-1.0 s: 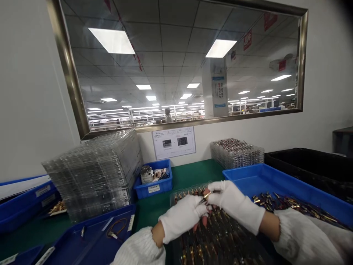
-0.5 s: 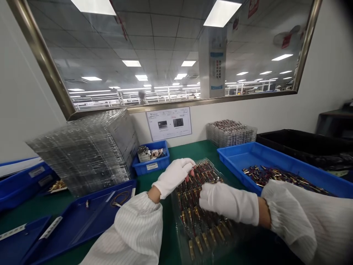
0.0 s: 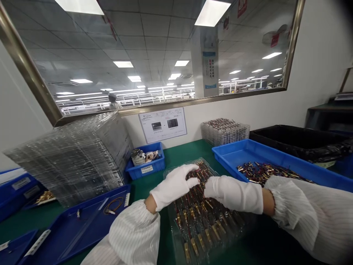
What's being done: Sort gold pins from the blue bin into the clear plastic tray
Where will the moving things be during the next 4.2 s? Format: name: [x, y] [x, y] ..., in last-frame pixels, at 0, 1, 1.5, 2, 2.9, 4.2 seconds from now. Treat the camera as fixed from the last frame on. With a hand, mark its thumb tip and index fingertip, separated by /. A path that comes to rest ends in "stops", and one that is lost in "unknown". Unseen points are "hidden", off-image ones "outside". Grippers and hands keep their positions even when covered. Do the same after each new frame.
left hand: [198, 179]/[200, 169] [205, 185]/[209, 170] [206, 193]/[214, 178] [241, 167]/[240, 152] [268, 159]/[261, 160] [266, 169]/[260, 158]
right hand: [213, 199]/[208, 201] [241, 177]/[230, 174] [318, 214]/[273, 172] [278, 174]/[261, 167] [276, 165]/[266, 164] [284, 182]/[261, 160]

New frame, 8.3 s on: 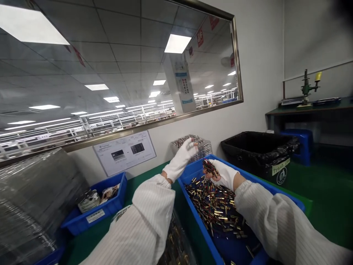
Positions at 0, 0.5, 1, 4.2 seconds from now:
bunch of gold pins with red and black wires: [210, 170] [201, 158] [201, 158] [176, 171]
left hand: [199, 150]/[197, 141] [199, 144]/[202, 145] [197, 148]/[196, 147] [175, 168]/[178, 166]
right hand: [205, 162]/[204, 166] [206, 155]/[197, 158] [211, 156]/[205, 158] [178, 171]/[169, 172]

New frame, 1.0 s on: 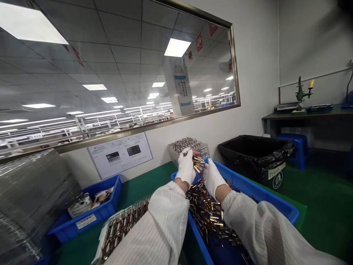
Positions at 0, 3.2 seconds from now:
bunch of gold pins with red and black wires: [197, 162] [172, 174]
left hand: [194, 152]/[194, 151] [171, 172]/[174, 169]
right hand: [208, 160]/[202, 162] [174, 175]/[165, 176]

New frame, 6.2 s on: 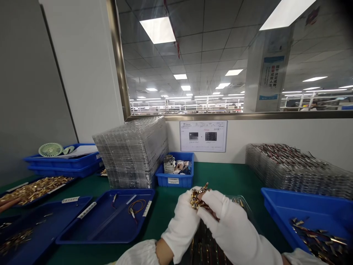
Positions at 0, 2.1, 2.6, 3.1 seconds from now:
bunch of gold pins with red and black wires: [200, 199] [204, 201] [203, 207] [202, 213]
left hand: [201, 192]/[206, 196] [216, 215]/[211, 209] unknown
right hand: [203, 207]/[197, 199] [205, 209]/[201, 180] [204, 229]/[199, 186] [202, 227]/[195, 190]

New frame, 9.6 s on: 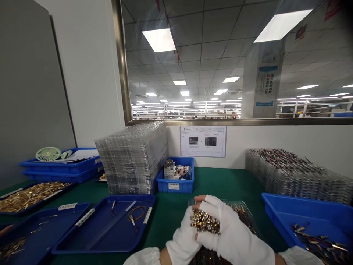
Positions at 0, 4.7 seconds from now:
right hand: [202, 239]/[194, 209] [200, 248]/[193, 206]

